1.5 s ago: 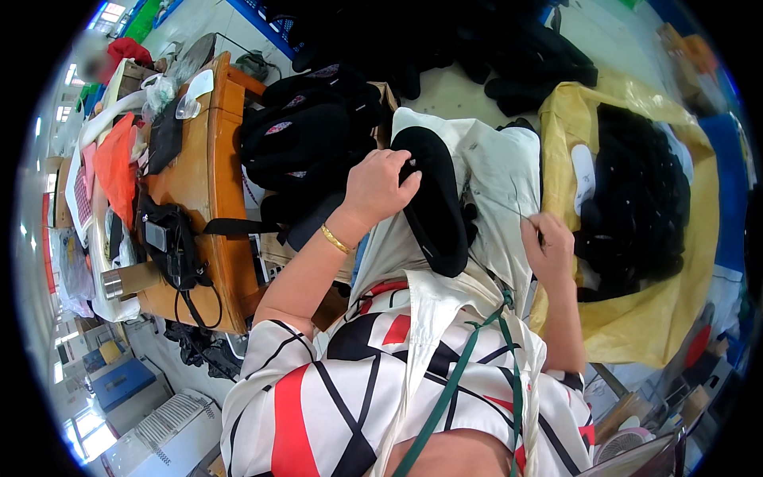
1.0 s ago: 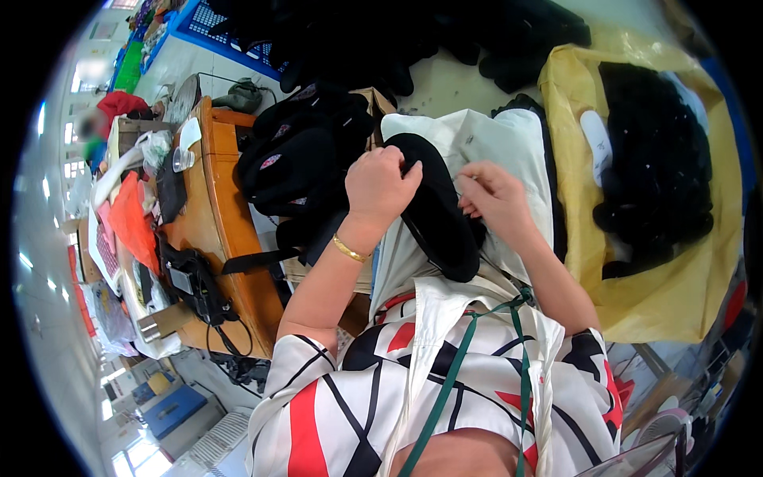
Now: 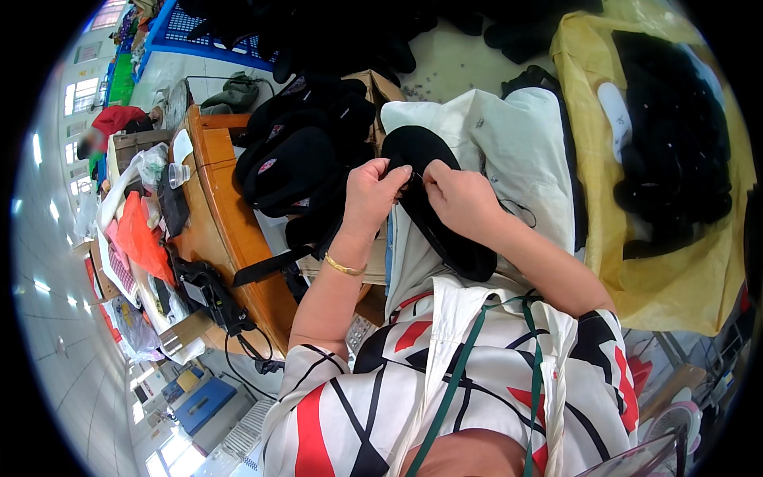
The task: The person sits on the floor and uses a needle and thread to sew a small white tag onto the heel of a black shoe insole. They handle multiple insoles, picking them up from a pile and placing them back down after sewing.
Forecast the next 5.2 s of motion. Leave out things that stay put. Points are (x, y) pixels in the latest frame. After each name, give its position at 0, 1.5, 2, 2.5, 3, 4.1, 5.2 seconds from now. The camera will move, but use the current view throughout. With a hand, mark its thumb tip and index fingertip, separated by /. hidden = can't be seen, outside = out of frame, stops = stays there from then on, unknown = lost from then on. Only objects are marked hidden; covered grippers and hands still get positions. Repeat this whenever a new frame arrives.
needle with black thread: (418, 175) (421, 172) (421, 172) (409, 161) hidden (461, 127) hidden
left hand: (407, 169)/(406, 177) (407, 165)/(406, 175) (407, 164)/(406, 173) (409, 169)/(410, 175) (410, 166)/(407, 177) (419, 186)/(406, 155) (461, 162)/(457, 148)
right hand: (432, 187)/(434, 181) (444, 186)/(441, 179) (435, 184)/(435, 177) (424, 161)/(428, 155) (475, 132)/(474, 146) (466, 132)/(473, 131) (516, 165)/(514, 202)

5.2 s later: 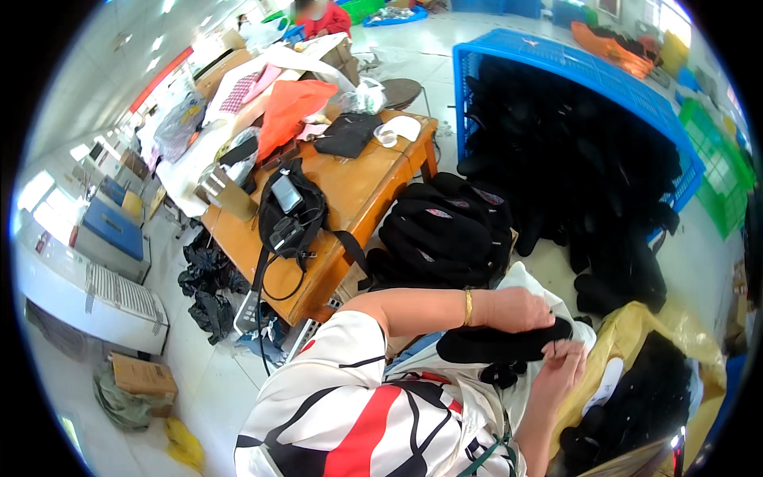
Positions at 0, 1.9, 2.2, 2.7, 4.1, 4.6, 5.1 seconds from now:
black cloth shoe: (503, 343) (474, 378) (472, 374) (483, 377) (487, 377) (480, 380) (472, 377)
needle with black thread: hidden (515, 369) (510, 364) (566, 429) (522, 395) (512, 383) (509, 365)
left hand: (539, 327)/(543, 319) (497, 371)/(489, 368) (503, 361)/(497, 361) (502, 358)/(498, 360) (512, 367)/(504, 358) (504, 367)/(500, 369) (504, 367)/(502, 367)
right hand: (580, 342)/(564, 359) (516, 379)/(517, 378) (511, 373)/(511, 372) (578, 436)/(574, 437) (515, 402)/(521, 402) (514, 392)/(517, 387) (511, 372)/(512, 373)

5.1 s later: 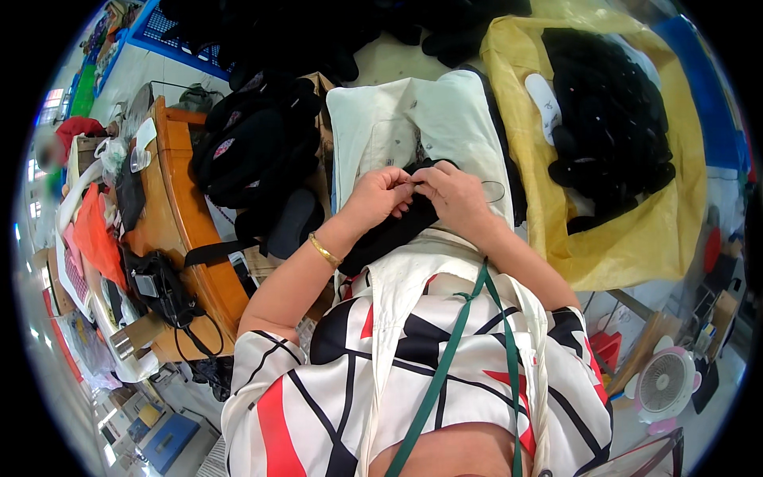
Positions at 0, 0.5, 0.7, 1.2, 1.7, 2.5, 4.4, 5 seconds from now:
black cloth shoe: (396, 227) (416, 211) (418, 213) (406, 210) (410, 213) (405, 209) (413, 206) (412, 188)
needle with black thread: (414, 182) (588, 167) (582, 177) (643, 163) (714, 164) hidden hidden (600, 187)
small metal thread snips: (481, 234) (481, 234) (481, 234) (481, 234) (481, 234) (477, 233) hidden (432, 226)
left hand: (413, 186)/(413, 188) (415, 191)/(410, 189) (414, 197)/(413, 192) (418, 179)/(411, 179) (426, 179)/(421, 180) (417, 164)/(418, 167) (424, 197)/(414, 195) (415, 211)/(409, 201)
right hand: (423, 186)/(425, 185) (609, 168)/(605, 170) (606, 182)/(600, 186) (643, 170)/(639, 168) (732, 172)/(722, 191) (479, 222)/(494, 215) (481, 199)/(483, 198) (618, 189)/(613, 185)

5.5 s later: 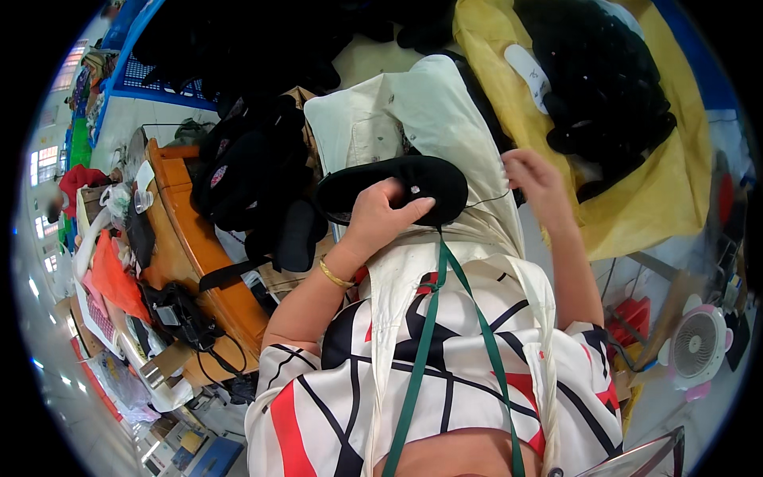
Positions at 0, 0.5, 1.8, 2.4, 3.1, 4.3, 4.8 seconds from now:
black cloth shoe: (396, 188) (427, 149) hidden hidden hidden hidden hidden
needle with black thread: (505, 179) hidden hidden hidden hidden (404, 197) (408, 208)
small black fabric bow: hidden hidden (399, 187) (385, 210) (385, 201) (390, 201) (392, 214)
left hand: (417, 202)/(403, 206) (386, 176)/(390, 164) (401, 195)/(402, 189) (375, 203)/(390, 208) (390, 209)/(393, 197) (387, 208)/(392, 192) (397, 224)/(397, 208)
right hand: (513, 163)/(507, 160) (507, 151)/(498, 147) (418, 173)/(429, 185) (395, 218)/(396, 205) (405, 195)/(410, 187) (421, 198)/(413, 194) (413, 208)/(412, 210)

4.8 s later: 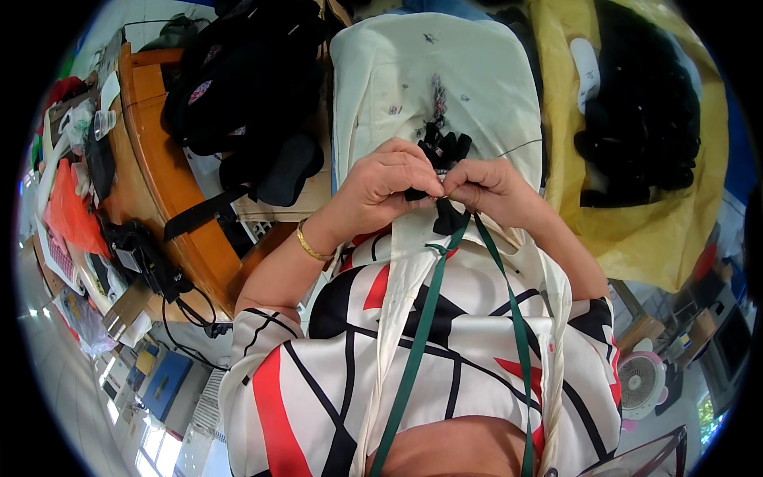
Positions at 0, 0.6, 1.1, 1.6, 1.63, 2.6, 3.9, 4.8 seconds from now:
black cloth shoe: (290, 169) (290, 169) (290, 169) (290, 169) (290, 169) (288, 170) (401, 101) (375, 143)
needle with black thread: (444, 190) (439, 179) (435, 169) (516, 156) (536, 149) (459, 145) (511, 112) (409, 146)
small black fabric bow: (424, 193) (437, 194) (418, 173) (416, 159) (415, 157) (459, 155) (516, 120) (395, 161)
left hand: (428, 207)/(437, 192) (438, 211)/(441, 198) (431, 184)/(431, 170) (424, 165)/(422, 152) (421, 163)/(419, 150) (317, 153)/(279, 135) (425, 128)/(425, 113) (396, 139)/(402, 138)
right hand: (450, 192)/(447, 193) (448, 199)/(440, 162) (451, 181)/(451, 174) (535, 143)/(523, 152) (562, 138)/(550, 145) (457, 160)/(458, 149) (522, 116)/(512, 111) (414, 173)/(412, 161)

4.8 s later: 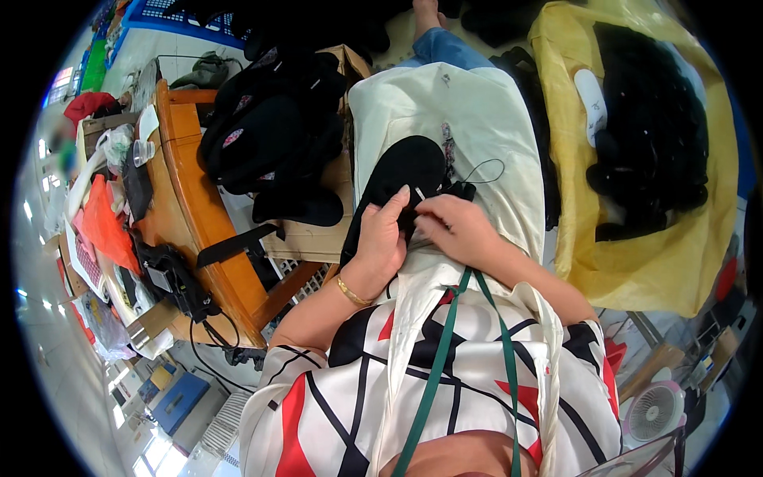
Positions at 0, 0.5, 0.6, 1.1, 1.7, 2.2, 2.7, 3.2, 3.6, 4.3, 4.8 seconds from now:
black cloth shoe: (391, 191) (394, 189) (394, 189) (397, 191) (398, 190) (397, 192) (391, 193) (414, 160) (439, 160) (450, 163) (447, 160)
needle with black thread: (420, 194) (424, 187) (425, 188) (425, 191) (429, 199) (428, 194) (422, 180) (465, 152) (656, 174) (646, 203) (472, 184)
small black fabric bow: (407, 209) (410, 202) (411, 202) (412, 204) (416, 206) (415, 205) (409, 200) (410, 158) (445, 171) (438, 193) (438, 197)
left hand: (407, 188)/(414, 187) (409, 184)/(415, 175) (410, 184)/(416, 173) (415, 188)/(419, 172) (416, 190)/(424, 185) (415, 188)/(421, 188) (431, 200)/(435, 193) (429, 168)/(415, 161) (443, 182)/(446, 166) (447, 199)/(448, 178) (436, 185)/(441, 185)
right hand: (424, 220)/(423, 209) (436, 199)/(436, 196) (437, 199)/(436, 197) (439, 202)/(438, 199) (440, 206)/(437, 202) (436, 203)/(437, 198) (439, 185)/(443, 179) (477, 134)/(475, 142) (678, 183)/(676, 190) (661, 193)/(659, 195) (489, 194)/(484, 188)

